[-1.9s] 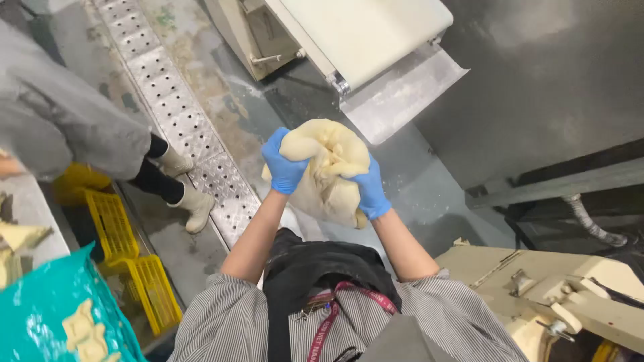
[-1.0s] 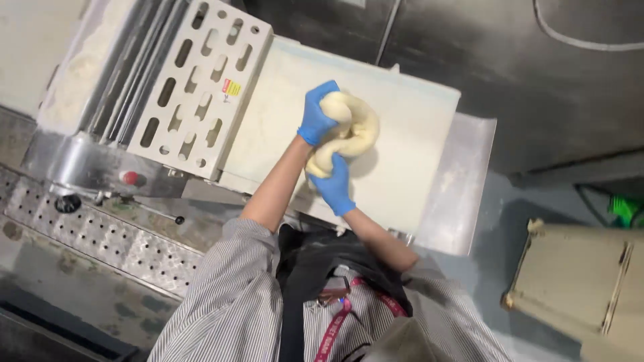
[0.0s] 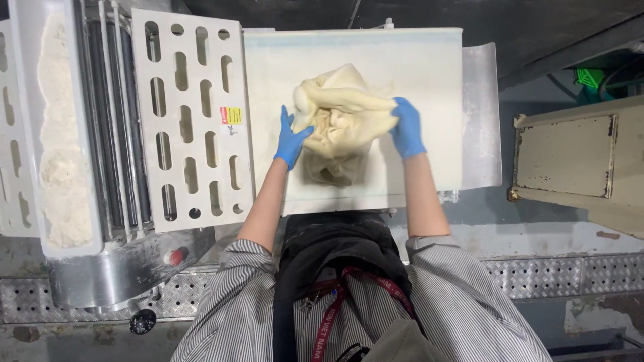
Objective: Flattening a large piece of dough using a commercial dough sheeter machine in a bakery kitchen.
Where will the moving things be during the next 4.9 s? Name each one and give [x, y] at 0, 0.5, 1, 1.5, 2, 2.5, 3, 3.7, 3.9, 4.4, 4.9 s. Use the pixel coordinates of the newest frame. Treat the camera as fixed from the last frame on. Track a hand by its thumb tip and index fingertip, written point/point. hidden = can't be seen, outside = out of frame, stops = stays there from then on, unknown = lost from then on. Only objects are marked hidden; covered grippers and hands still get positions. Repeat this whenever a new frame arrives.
large piece of pale dough: [342, 121] [355, 129] [366, 125] [373, 110] [371, 100] [360, 105] [362, 100] [365, 113] [363, 115] [352, 125] [352, 125]
small dough scrap: hidden hidden hidden hidden hidden hidden hidden [370, 54] [370, 54] [370, 54] [311, 68]
left hand: [313, 127]/[283, 106] [286, 135]/[284, 128] [301, 120]/[290, 114] [306, 145]/[282, 129] [336, 114]/[324, 88] [332, 95]/[325, 101] [341, 80]/[335, 57] [325, 144]/[298, 120] [317, 137]/[296, 117] [263, 229]/[255, 222] [243, 278]/[233, 274]
right hand: [394, 111]/[389, 100] [451, 128]/[451, 122] [432, 105]/[441, 106] [425, 127]/[452, 119] [387, 106]/[412, 82] [376, 86]/[385, 87] [366, 84]/[358, 82] [393, 138]/[410, 116] [394, 77]/[392, 70] [309, 84]/[307, 81] [313, 71]/[311, 64]

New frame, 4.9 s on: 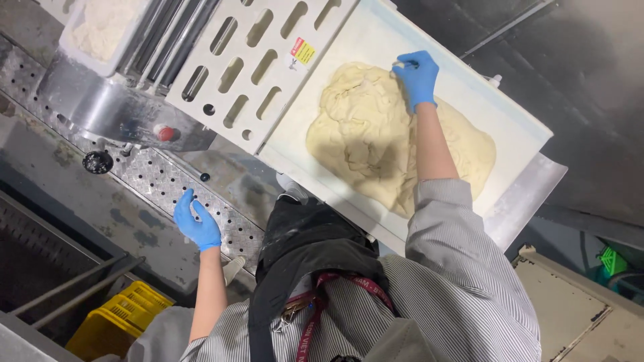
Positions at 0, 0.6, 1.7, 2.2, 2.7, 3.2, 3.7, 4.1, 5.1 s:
large piece of pale dough: [397, 141] [373, 140] outside stops
thickness lever with large black knob: [98, 162] [98, 162] [98, 162] [98, 162] [98, 162] [98, 162] outside outside outside
direction control bar with small black knobs: [181, 163] [181, 163] [153, 159] [156, 160] [150, 155] [123, 145] [118, 142] [108, 138] [121, 135]
left hand: [196, 200]/[190, 190] [115, 148]/[101, 138] [151, 145]/[146, 121] [154, 150]/[141, 117] [149, 147]/[136, 111] [95, 89]/[107, 86] [7, 42]/[36, 67] [4, 41]/[35, 65] outside
right hand: [398, 71]/[401, 63] [373, 79]/[383, 71] [268, 151]/[287, 156] [291, 158]/[287, 158] [297, 158]/[297, 148] [287, 141]/[290, 136] [211, 154]/[229, 153] [168, 172]/[185, 174] [181, 182]/[200, 156]

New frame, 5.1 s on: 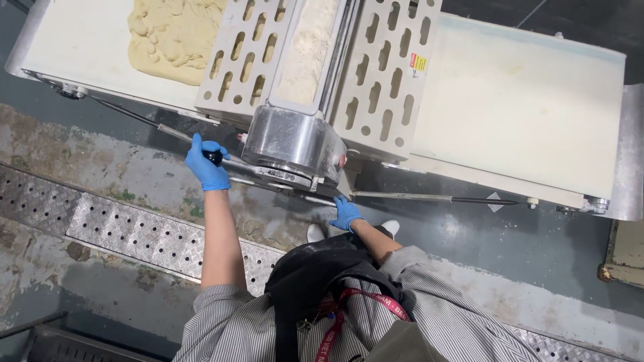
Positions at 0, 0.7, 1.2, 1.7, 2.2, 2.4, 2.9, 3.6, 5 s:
thickness lever with large black knob: [212, 158] [213, 159] [202, 170] [211, 166] [243, 160] [238, 155] [233, 155] [233, 159] [238, 165]
direction control bar with small black knobs: [287, 191] [290, 199] [290, 199] [290, 199] [298, 194] [309, 193] [309, 193] [309, 193] [284, 194]
left hand: [194, 137]/[210, 150] [194, 142]/[209, 153] [185, 151]/[199, 163] [192, 147]/[206, 159] [225, 145]/[235, 150] [285, 155]/[252, 136] [274, 149]/[267, 144] [273, 148]/[271, 143] [276, 158]/[272, 151]
right hand: [329, 224]/[335, 196] [339, 202]/[338, 193] [355, 69]/[372, 48] [356, 176]/[369, 154] [337, 211]/[341, 206] [358, 149]/[357, 143] [370, 67]/[385, 43] [365, 110]/[388, 90] [326, 225]/[333, 196]

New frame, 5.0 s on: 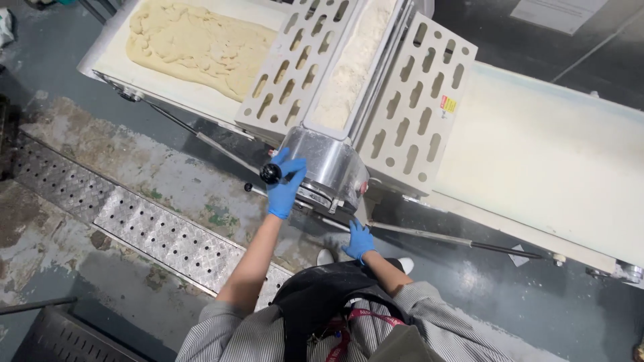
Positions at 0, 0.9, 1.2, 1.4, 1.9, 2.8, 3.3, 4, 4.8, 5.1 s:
thickness lever with large black knob: [271, 174] [274, 174] [274, 174] [275, 175] [276, 177] [278, 178] [305, 187] [317, 188] stops
direction control bar with small black knobs: [305, 210] [306, 209] [306, 210] [307, 210] [309, 210] [320, 212] [322, 210] [341, 211] stops
left hand: [304, 173]/[302, 166] [312, 172]/[309, 166] [314, 174]/[309, 169] [314, 174]/[309, 168] [317, 176]/[311, 172] [319, 178]/[314, 173] [329, 176]/[340, 178] [343, 192]/[359, 186] [339, 193]/[352, 188] [339, 193]/[352, 188]
right hand: [341, 247]/[351, 219] [343, 241]/[351, 217] [343, 241]/[351, 219] [343, 241]/[351, 219] [345, 242]/[352, 220] [348, 244]/[354, 221] [354, 235]/[362, 236] [360, 231]/[360, 227] [373, 208]/[375, 207] [356, 194]/[366, 164]

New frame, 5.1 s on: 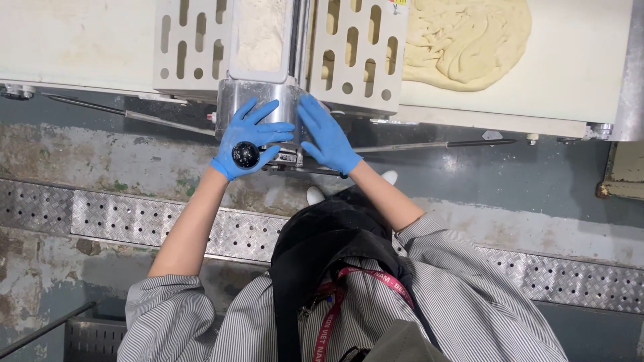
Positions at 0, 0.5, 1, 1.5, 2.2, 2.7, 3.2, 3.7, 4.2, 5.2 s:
thickness lever with large black knob: [245, 155] [246, 154] [247, 153] [246, 153] [249, 153] [263, 156] [267, 159] [266, 159] [266, 159] [272, 161]
direction control bar with small black knobs: [287, 168] [287, 168] [278, 167] stops
left hand: [278, 149]/[290, 139] [281, 152]/[292, 138] [279, 149]/[290, 139] [276, 147]/[287, 140] [277, 146]/[288, 135] [285, 155]/[296, 138] [288, 154]/[302, 143] [294, 163]/[301, 146] [296, 161]/[302, 148] [302, 163]/[309, 149]
right hand: [299, 142]/[299, 105] [337, 132]/[336, 130] [323, 172]/[330, 172] [326, 175]/[329, 171] [321, 186]/[323, 159] [318, 184]/[323, 156] [320, 182]/[324, 155] [320, 182]/[324, 156] [320, 183]/[323, 158] [324, 187]/[326, 162]

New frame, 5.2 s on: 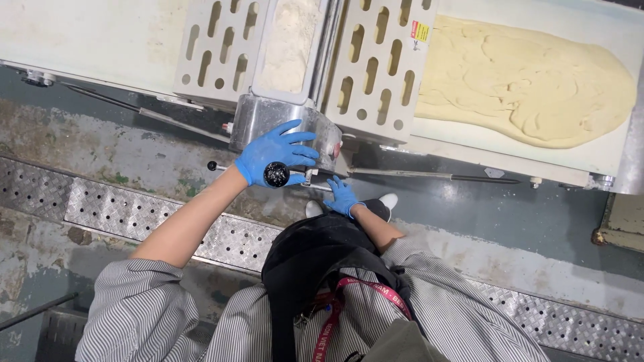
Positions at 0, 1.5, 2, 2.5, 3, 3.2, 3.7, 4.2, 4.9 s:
thickness lever with large black knob: [277, 175] [297, 175] stops
right hand: [323, 203]/[328, 178] [327, 190]/[332, 190] [326, 190]/[332, 191] [326, 190]/[332, 191] [329, 189]/[332, 191] [330, 189]/[333, 190] [331, 189]/[333, 189] [331, 189]/[333, 188] [324, 203]/[327, 178]

